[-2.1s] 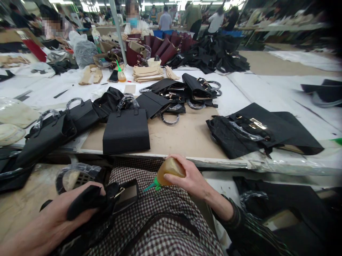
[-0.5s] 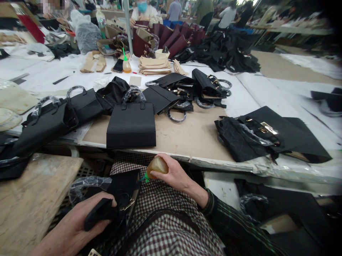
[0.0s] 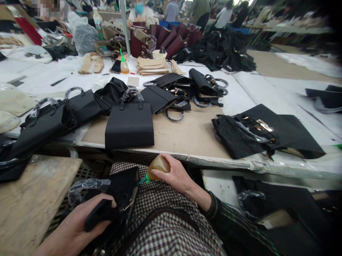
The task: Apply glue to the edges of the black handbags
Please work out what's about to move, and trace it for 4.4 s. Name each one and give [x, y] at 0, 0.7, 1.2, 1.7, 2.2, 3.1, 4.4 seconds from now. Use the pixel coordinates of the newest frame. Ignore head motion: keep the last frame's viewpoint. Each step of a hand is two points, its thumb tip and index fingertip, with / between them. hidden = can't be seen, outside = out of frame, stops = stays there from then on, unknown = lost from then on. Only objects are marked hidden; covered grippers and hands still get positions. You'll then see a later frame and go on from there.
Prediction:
amber glue bottle with green nozzle: [158, 168] [159, 170] [162, 170] [162, 175] [165, 193] [168, 191] [169, 188]
left hand: [110, 215]/[113, 214] [109, 221]/[115, 216] [111, 217]/[116, 214] [114, 215]/[116, 210] [111, 212]/[113, 207] [115, 214]/[118, 210] [118, 213]/[121, 210]
right hand: [154, 171]/[157, 161] [154, 174]/[158, 161] [157, 170]/[160, 163] [157, 174]/[160, 169] [161, 191]/[161, 183] [165, 189]/[164, 181] [166, 188]/[166, 178]

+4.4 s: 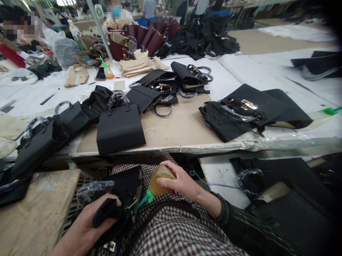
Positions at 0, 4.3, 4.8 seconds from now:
amber glue bottle with green nozzle: [161, 181] hidden [173, 172]
black handbag with lining pulled out: [119, 203] hidden [114, 183]

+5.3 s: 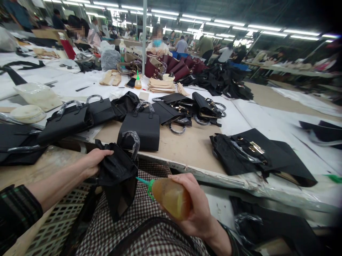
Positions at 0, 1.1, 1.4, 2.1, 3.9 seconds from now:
amber glue bottle with green nozzle: [170, 197] [170, 201] [169, 201] [169, 199] [155, 212]
right hand: [166, 206]/[174, 178] [172, 209]/[173, 182] [170, 210]/[171, 183] [169, 207]/[175, 183] [152, 218]/[155, 196]

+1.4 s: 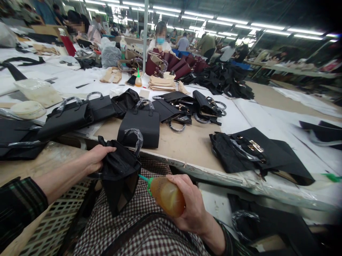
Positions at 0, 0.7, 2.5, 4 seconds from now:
amber glue bottle with green nozzle: [167, 196] [167, 194] [153, 207] [166, 178]
black handbag with lining pulled out: [120, 176] [120, 177] [120, 175] [96, 177]
left hand: [119, 149]/[119, 148] [119, 149]/[120, 148] [119, 147]/[119, 147] [82, 166]/[83, 159]
right hand: [168, 204]/[169, 177] [167, 201]/[173, 177] [151, 213]/[153, 191] [164, 179]/[169, 167]

